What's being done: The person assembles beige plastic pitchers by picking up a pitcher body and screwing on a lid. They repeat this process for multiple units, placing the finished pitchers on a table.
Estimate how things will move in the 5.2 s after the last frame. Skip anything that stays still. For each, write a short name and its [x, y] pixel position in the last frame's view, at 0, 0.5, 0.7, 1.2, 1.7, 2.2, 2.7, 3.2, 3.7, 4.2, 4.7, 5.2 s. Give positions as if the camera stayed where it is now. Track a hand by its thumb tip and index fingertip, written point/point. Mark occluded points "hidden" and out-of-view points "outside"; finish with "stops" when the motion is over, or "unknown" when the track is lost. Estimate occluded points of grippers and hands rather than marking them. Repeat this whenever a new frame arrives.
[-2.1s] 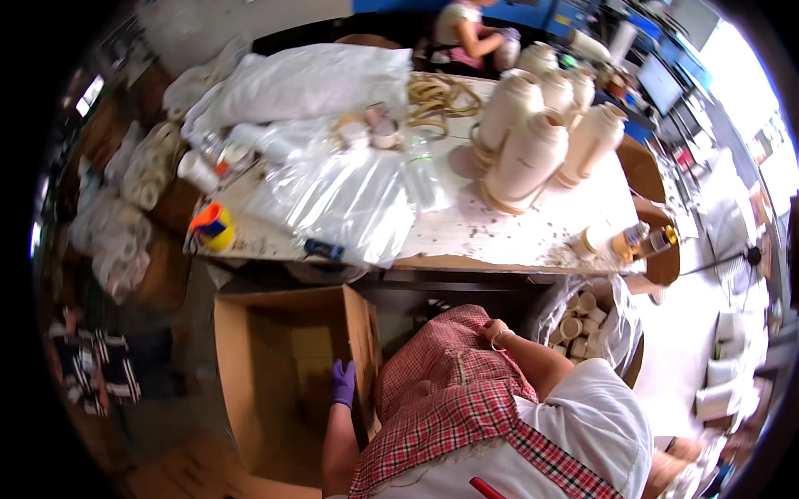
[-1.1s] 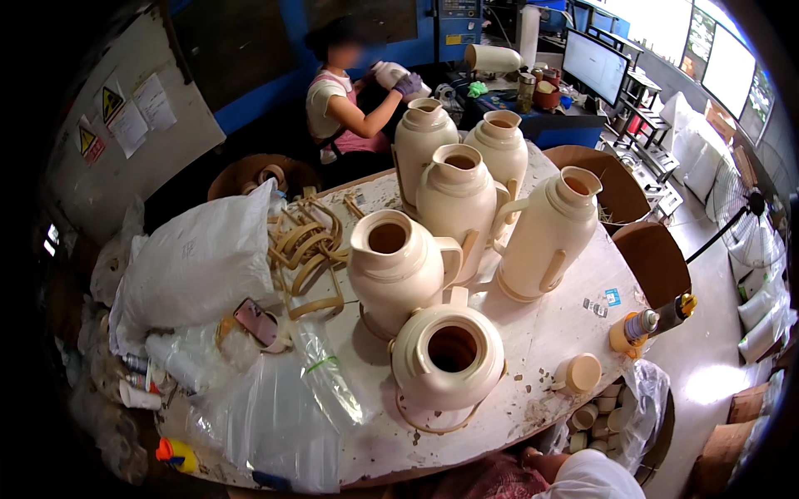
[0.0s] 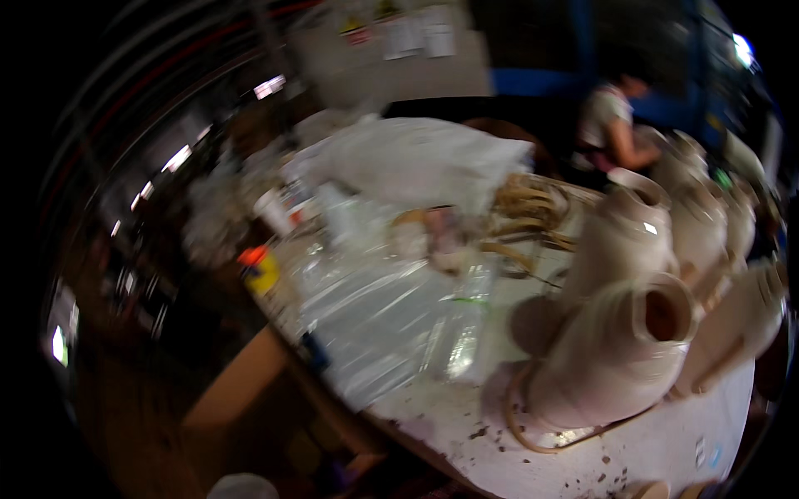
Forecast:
open cardboard box: [281, 424] [264, 452] [271, 450] [280, 421] [272, 437] stops
beige plastic pitcher: [612, 362] [612, 362] [612, 362] [586, 361] [548, 402] [510, 369] [562, 386] [587, 412] [580, 424] [564, 441] [494, 433] [620, 421]
beige cup lid with tan top: [647, 490] [647, 490] [647, 490] [647, 490] [647, 490] [647, 490] [663, 490] outside outside [588, 447] [496, 389] [686, 451]
left hand: [365, 452]/[357, 455] [376, 446]/[371, 438] [394, 425]/[392, 419] [378, 433]/[359, 410] [471, 417]/[470, 353] [453, 397]/[451, 369] [502, 409]/[505, 383] [514, 421]/[512, 402] [516, 424]/[517, 403] outside [414, 428]/[449, 425] outside/[629, 483]
right hand: [570, 452]/[570, 452] outside outside [614, 314]/[643, 289] [600, 491]/[649, 427] [594, 477]/[628, 474] [639, 494]/[673, 446] outside/[560, 386] outside/[550, 403] [530, 459]/[642, 342] outside/[528, 345] [642, 479]/[724, 458]

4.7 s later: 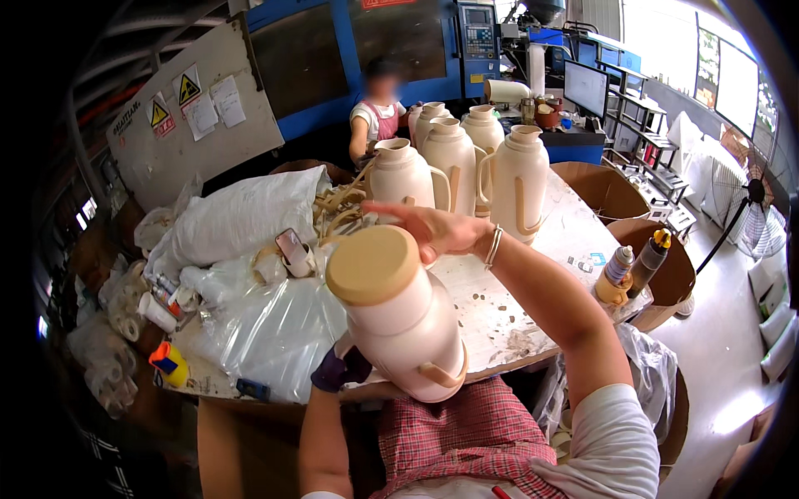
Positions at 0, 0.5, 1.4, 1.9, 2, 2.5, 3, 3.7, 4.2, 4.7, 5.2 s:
beige plastic pitcher: [409, 334] [479, 271] [563, 240] stops
beige plastic pitcher: [399, 185] [399, 185] [401, 217] [340, 324] [368, 302] [434, 301] [434, 301] [430, 307] [433, 305] [426, 300] [444, 337]
beige cup lid with tan top: [378, 277] [488, 211] [585, 171] stops
beige cup lid with tan top: hidden hidden hidden hidden hidden [552, 436] [511, 403] [419, 242] [417, 246] [417, 235] [433, 280]
left hand: [353, 345]/[375, 342] [544, 316]/[529, 301] [392, 220]/[398, 210] [274, 322]/[281, 312] [292, 321]/[299, 314] [537, 444]/[551, 399] [478, 423]/[488, 407] [424, 329]/[390, 271] [437, 328]/[388, 280] [443, 344]/[417, 306] [402, 343]/[381, 305]
right hand: [427, 259]/[367, 209] [493, 248]/[536, 208] [622, 354]/[627, 350] [581, 419]/[591, 415] [596, 413]/[602, 409] [570, 417]/[567, 402] [540, 388]/[500, 353] [444, 271]/[387, 207] [432, 276]/[388, 209] [415, 218]/[421, 161] [482, 287]/[456, 233]

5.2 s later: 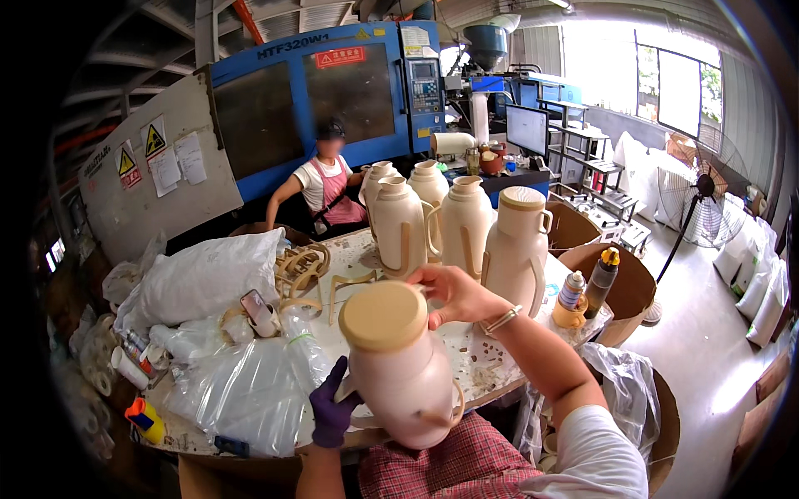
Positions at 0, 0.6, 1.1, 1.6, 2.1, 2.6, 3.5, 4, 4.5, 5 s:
beige plastic pitcher: [406, 380] [487, 291] [495, 291] stops
beige plastic pitcher: [398, 227] [398, 227] [392, 226] [339, 277] [357, 345] [357, 345] [373, 353] [358, 365] [381, 419] [384, 384]
beige cup lid with tan top: [385, 327] [494, 232] stops
beige cup lid with tan top: hidden hidden hidden hidden [559, 430] [480, 412] [334, 297] [341, 301] [328, 377] [340, 307]
left hand: [367, 390]/[343, 357] [533, 326]/[503, 288] [434, 220]/[431, 197] [325, 273]/[326, 262] [331, 411]/[301, 388] [479, 446]/[474, 434] [364, 374]/[323, 341] [443, 380]/[368, 363] [323, 397]/[320, 375] [333, 393]/[319, 366]
right hand: [428, 327]/[401, 283] [494, 254]/[523, 239] [561, 399]/[565, 394] [554, 454]/[558, 451] [574, 427]/[571, 426] [535, 422]/[524, 368] [333, 303]/[310, 257] [305, 297]/[329, 258] [337, 310]/[289, 343] [404, 315]/[409, 300]

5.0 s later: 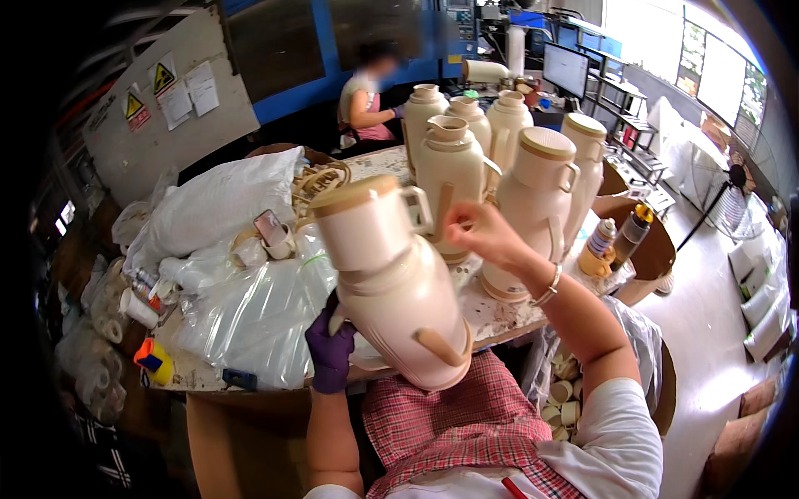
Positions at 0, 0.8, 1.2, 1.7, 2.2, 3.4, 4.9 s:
beige plastic pitcher: [406, 312] [437, 313] [429, 312] [418, 298] [440, 317] [432, 317] [426, 297]
beige cup lid with tan top: [365, 225] [447, 242] [459, 229] [455, 216] [436, 259] [447, 243] [428, 207]
left hand: [351, 320]/[337, 290] [402, 331]/[378, 289] [407, 327]/[385, 282] [504, 342]/[440, 304] [400, 326]/[381, 279] [390, 323]/[374, 284] [420, 316]/[384, 277]
right hand: [439, 236]/[442, 221] [436, 280]/[395, 204] [446, 280]/[399, 196] [411, 244]/[420, 175] [384, 303]/[372, 271] [485, 270]/[446, 182] [429, 272]/[395, 159]

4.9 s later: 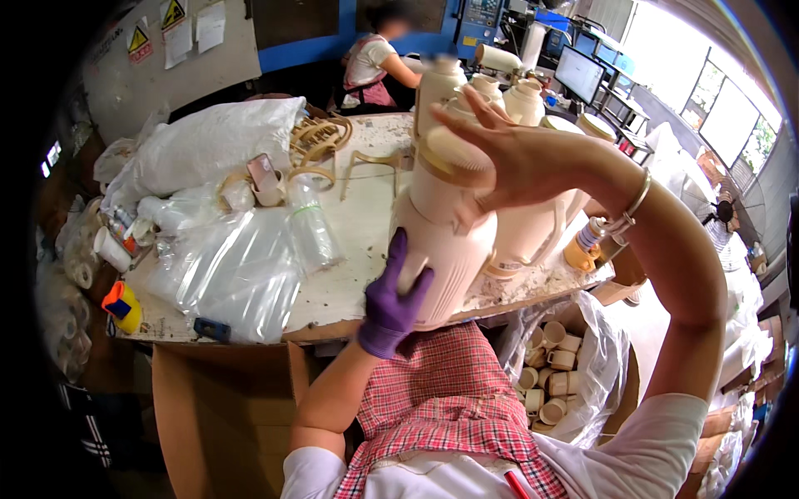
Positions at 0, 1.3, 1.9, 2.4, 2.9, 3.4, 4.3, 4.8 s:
beige plastic pitcher: [531, 227] [531, 227] [531, 227] [531, 227] [540, 193] [525, 165] stops
beige plastic pitcher: [439, 256] [446, 260] [445, 228] [445, 227] [461, 243] [537, 230] [538, 223] [538, 223]
beige plastic pitcher: [474, 106] [474, 106] [474, 106] [474, 106] [474, 106] [474, 106] [394, 193] [396, 212]
beige cup lid with tan top: [452, 168] [464, 184] [493, 136] [459, 161] [476, 179] [574, 175] [580, 160] [580, 160]
left hand: [428, 275]/[397, 230] [427, 285]/[388, 248] [522, 266]/[502, 233] [423, 287]/[370, 253] [446, 314]/[417, 264] [491, 278]/[487, 245] [332, 237]/[338, 235] [380, 293]/[356, 267]
right hand: [463, 226]/[441, 112] [487, 202]/[486, 136] [490, 156]/[523, 129] [519, 249]/[559, 233] [557, 222]/[567, 218] [580, 232]/[579, 227] [514, 364]/[515, 359] [554, 417]/[580, 411]

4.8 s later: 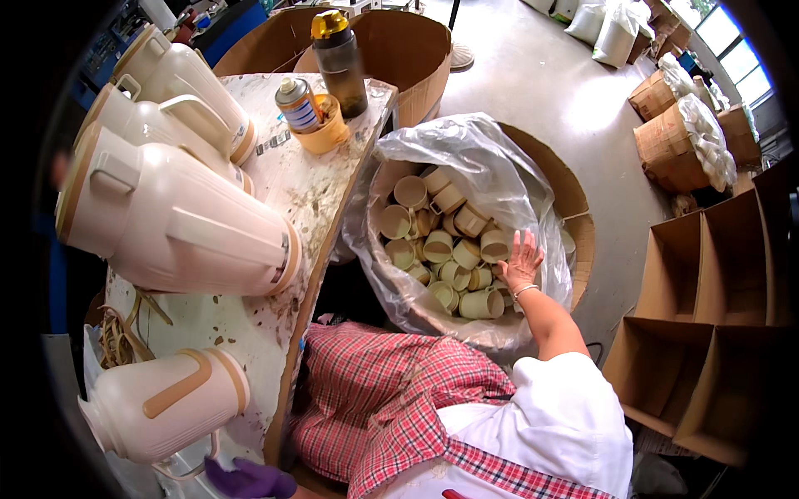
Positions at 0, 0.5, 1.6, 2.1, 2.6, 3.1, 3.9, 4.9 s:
beige plastic pitcher: [165, 405] [165, 405] [165, 405] [165, 405] [165, 405] [180, 423] [185, 422] [186, 441]
beige cup lid with tan top: hidden hidden [442, 273] [319, 405] [330, 437] hidden [123, 469] [122, 441]
clear plastic bag of lids: [456, 231] [446, 231] [430, 246] stops
left hand: [230, 454]/[205, 460] [305, 371]/[298, 358] [321, 319]/[310, 308] [313, 417]/[267, 413] [318, 440]/[295, 433] [202, 451]/[161, 449] [199, 448]/[157, 438] [210, 469]/[164, 465]
right hand: [503, 260]/[522, 233] [471, 244]/[462, 245] [449, 279]/[450, 277] [360, 409]/[312, 372] [341, 445]/[294, 401] unknown

